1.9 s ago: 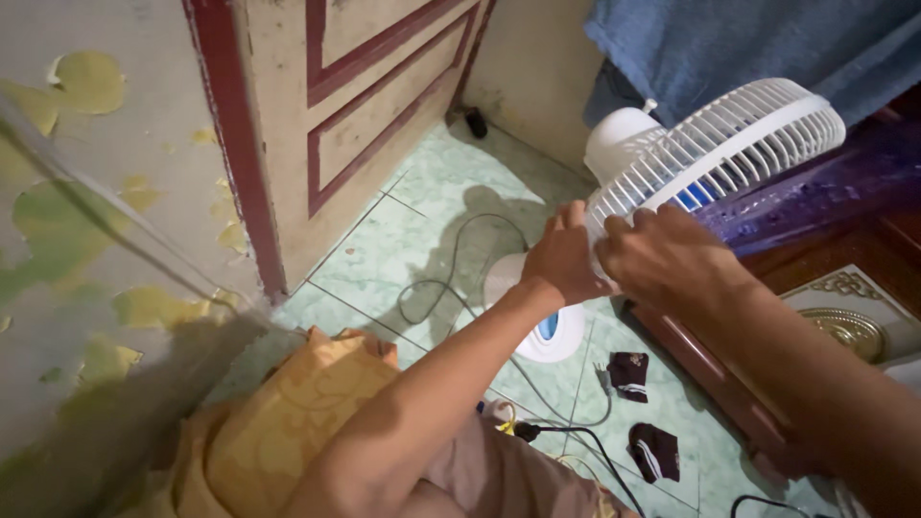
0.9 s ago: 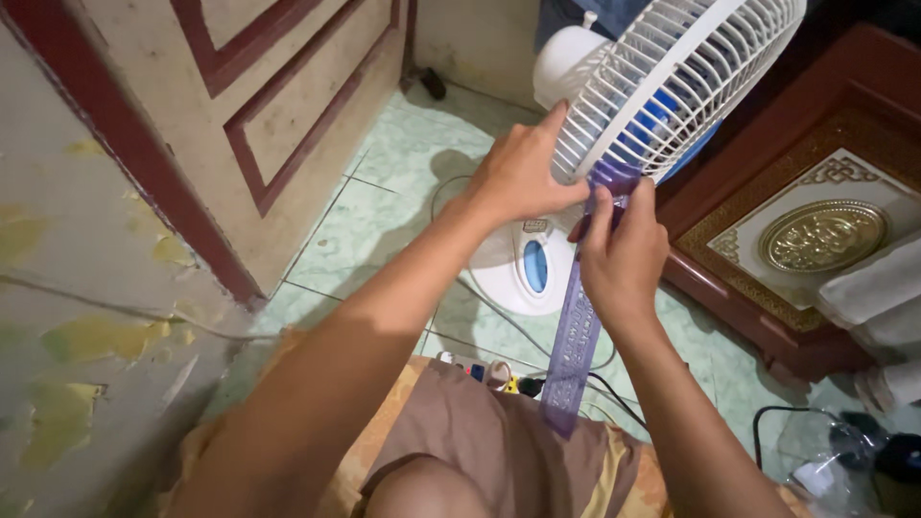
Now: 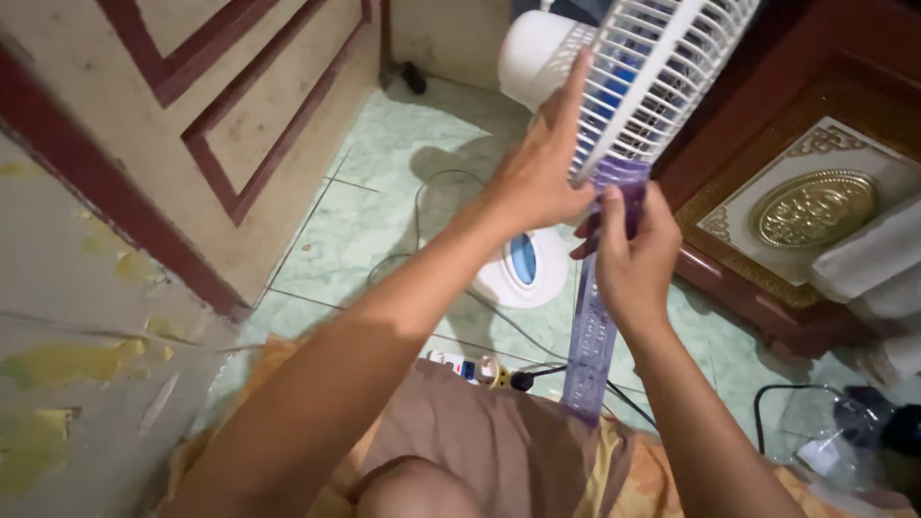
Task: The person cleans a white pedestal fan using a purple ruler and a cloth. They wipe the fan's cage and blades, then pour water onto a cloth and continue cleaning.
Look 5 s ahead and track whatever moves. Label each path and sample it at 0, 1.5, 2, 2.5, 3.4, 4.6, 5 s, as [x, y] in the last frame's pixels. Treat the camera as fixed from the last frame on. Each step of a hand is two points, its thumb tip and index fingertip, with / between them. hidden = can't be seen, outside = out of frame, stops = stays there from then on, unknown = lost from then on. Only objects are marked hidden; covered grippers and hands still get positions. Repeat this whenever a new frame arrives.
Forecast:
purple plastic ruler: [599, 295] [588, 270] [610, 276] [614, 278] [659, 231] [602, 272] [589, 280]
white pedestal fan with blue blades: [593, 108] [598, 119] [605, 110] [612, 103] [616, 111] [608, 99] [599, 102]
left hand: [600, 188]/[575, 43] [577, 175]/[563, 38] [569, 175]/[560, 38] [580, 162]/[562, 40] [638, 89]/[578, 49] [565, 174]/outside [562, 177]/[563, 14]
right hand: [611, 188]/[599, 195] [579, 177]/[573, 181] [621, 168]/[613, 174] [614, 167]/[606, 174] [676, 76]/[656, 94] [584, 163]/[586, 174] [584, 165]/[597, 177]

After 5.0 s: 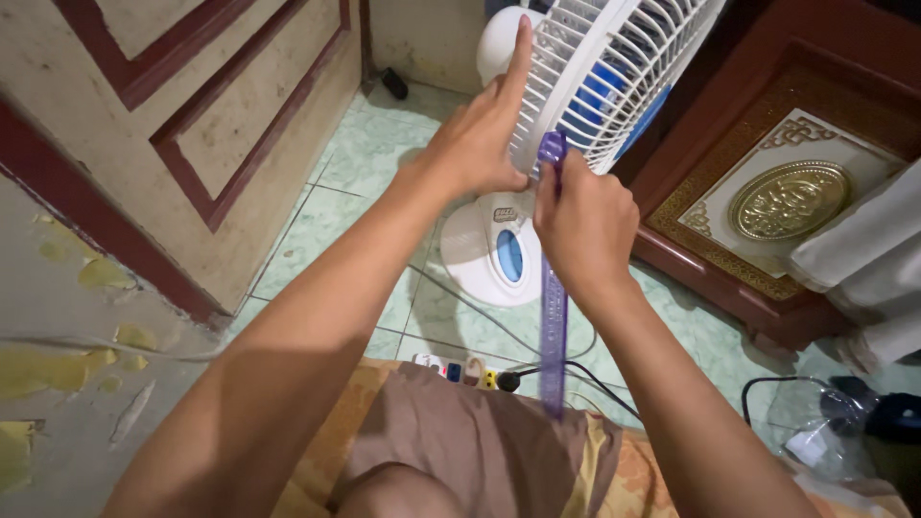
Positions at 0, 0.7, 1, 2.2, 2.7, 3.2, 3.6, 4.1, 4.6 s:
purple plastic ruler: [554, 281] [541, 262] [550, 258] [541, 275] [548, 289] [602, 330] [682, 308] [756, 206] [678, 228]
white front fan grille with blue center: [633, 83] [633, 83] [633, 83] [633, 83] [634, 91] [627, 108] [625, 86] [644, 78] [612, 73]
white pedestal fan with blue blades: [558, 104] [554, 102] [558, 103] [553, 109] [554, 111] [565, 120] [582, 102] [612, 86] [584, 96]
left hand: [528, 179]/[516, 18] [528, 167]/[498, 46] [524, 174]/[499, 50] [528, 165]/[496, 62] [536, 177]/[517, 76] [537, 179]/[511, 77] [553, 77]/outside [607, 99]/outside [532, 63]/outside
right hand: [545, 167]/[559, 178] [532, 155]/[544, 164] [538, 154]/[542, 160] [528, 160]/[547, 184] [547, 166]/[563, 180] [588, 206]/[600, 233] [697, 183]/[692, 191] [817, 9]/[793, 49] [751, 86]/[729, 105]

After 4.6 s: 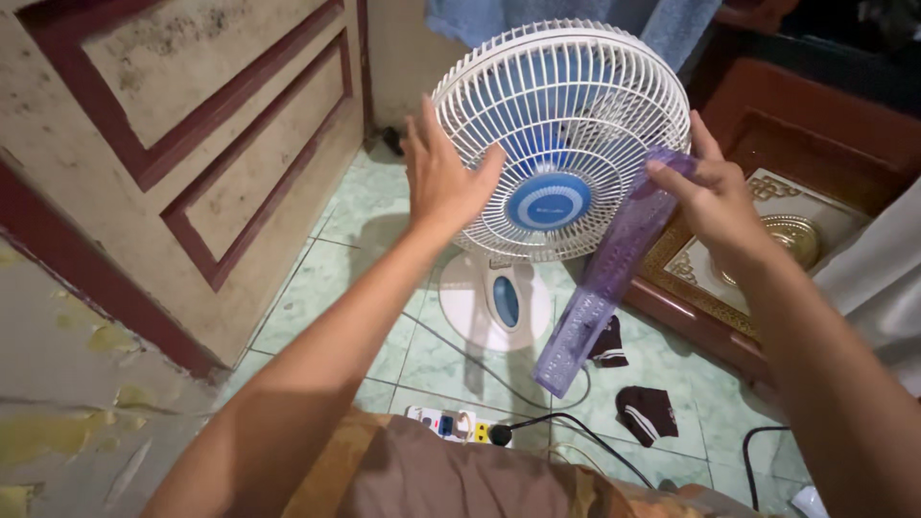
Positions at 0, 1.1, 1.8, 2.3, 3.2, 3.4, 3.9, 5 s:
purple plastic ruler: [614, 269] [612, 314] [574, 305] [630, 279] [702, 275] [660, 180] [658, 190] [709, 313]
white front fan grille with blue center: [555, 155] [544, 179] [522, 188] [537, 179] [514, 160] [520, 162] [524, 171] [536, 168]
white pedestal fan with blue blades: [535, 173] [538, 179] [519, 184] [534, 182] [519, 169] [525, 169] [527, 181] [532, 182]
left hand: [495, 150]/[419, 94] [465, 186]/[415, 123] [410, 126]/[423, 156] [430, 125]/[433, 150] [446, 48]/[445, 81] [450, 33]/[460, 73] [459, 58]/[459, 100] [479, 68]/[441, 119]
right hand: [652, 166]/[642, 178] [631, 229]/[661, 179] [597, 228]/[594, 223] [717, 182]/[686, 179] [660, 199]/[671, 196] [656, 194]/[665, 187] [649, 197]/[666, 206] [664, 224]/[677, 240]

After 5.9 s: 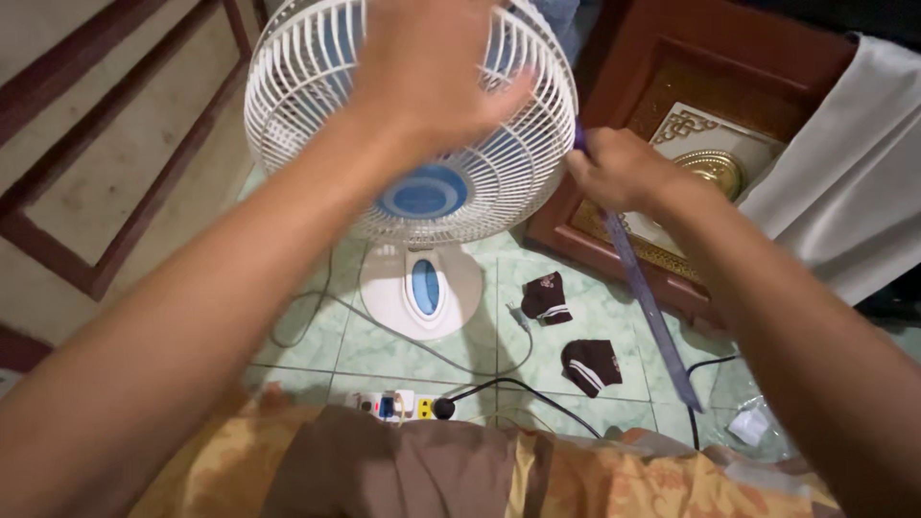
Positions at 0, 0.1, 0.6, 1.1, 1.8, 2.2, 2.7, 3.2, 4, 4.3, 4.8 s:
purple plastic ruler: [638, 273] [633, 281] [622, 239] [624, 248] [611, 249] [540, 306] [538, 302] [543, 308] [534, 291] [532, 296] [534, 325]
white front fan grille with blue center: [417, 129] [409, 126] [371, 118] [385, 126] [386, 174] [386, 171] [406, 175] [417, 179] [407, 176] [399, 182] [398, 213]
white pedestal fan with blue blades: [420, 147] [414, 146] [387, 137] [395, 137] [384, 166] stops
left hand: [522, 75]/[495, 19] [557, 132]/[542, 45] [505, 152]/[492, 49] unknown
right hand: [570, 158]/[582, 173] [563, 167]/[582, 177] [544, 183]/[559, 196] [540, 165]/[547, 155] [564, 180]/[563, 165] [526, 232]/[535, 205] [524, 241]/[535, 208] [528, 246]/[535, 216] [531, 248]/[536, 216] [529, 255]/[532, 225] [542, 286]/[541, 244]

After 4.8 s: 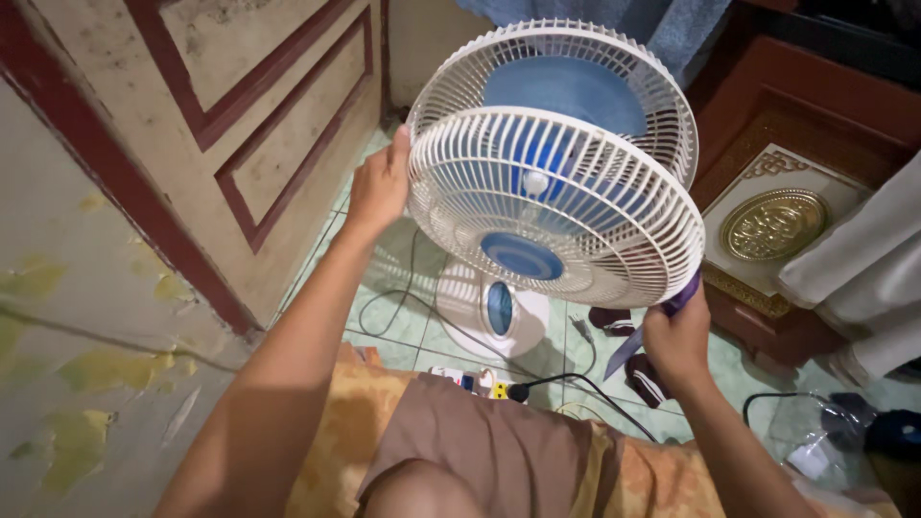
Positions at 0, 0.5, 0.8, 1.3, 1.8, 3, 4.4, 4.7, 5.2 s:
purple plastic ruler: [645, 331] [665, 307] [638, 353] [647, 323] [633, 357] [696, 242] [768, 212] [796, 223] outside
white front fan grille with blue center: [544, 213] [549, 188] [535, 224] [549, 204] [537, 232] [568, 218] [569, 230] [603, 222] [658, 165]
left hand: [402, 130]/[408, 150] [385, 129]/[398, 169] [382, 137]/[397, 162] [386, 162]/[400, 185] [393, 162]/[411, 183] [419, 161]/[435, 192] [426, 213]/[432, 206] [426, 209]/[431, 221] [459, 187]/[496, 216]
right hand: [658, 298]/[664, 260] [669, 263]/[673, 242] [658, 316]/[663, 282] [656, 281]/[676, 234] [646, 307]/[665, 265] [616, 198]/[591, 160] [592, 257]/[644, 198] [636, 255]/[705, 192] [855, 140]/[894, 133]

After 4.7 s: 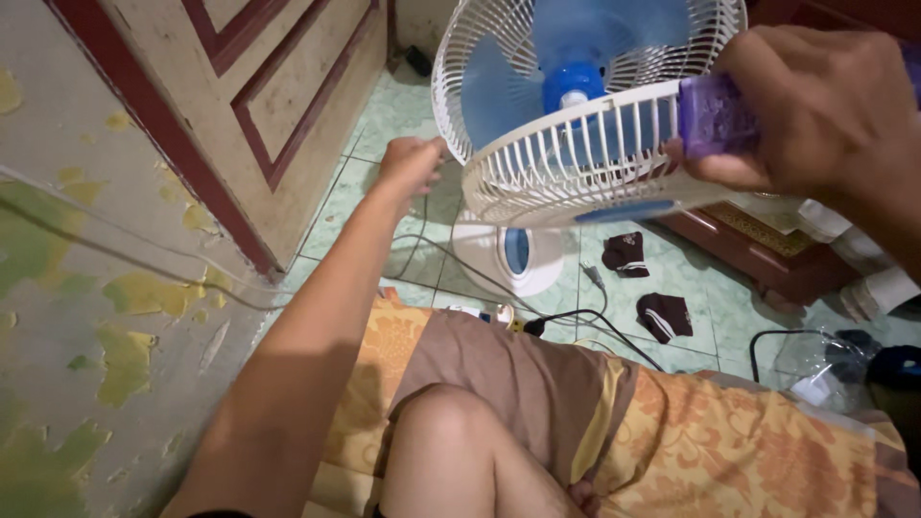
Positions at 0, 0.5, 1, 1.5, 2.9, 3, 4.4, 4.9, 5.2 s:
purple plastic ruler: [849, 94] outside hidden hidden hidden hidden hidden hidden hidden
white front fan grille with blue center: [619, 161] [675, 97] [894, 214] outside outside stops
left hand: [447, 145]/[451, 159] [484, 113]/[518, 149] [793, 130]/[864, 149] outside outside outside [774, 355]/[775, 355] [768, 370]/[775, 362] [772, 367]/[773, 364]
right hand: [674, 157]/[746, 86] [912, 5]/outside outside unknown

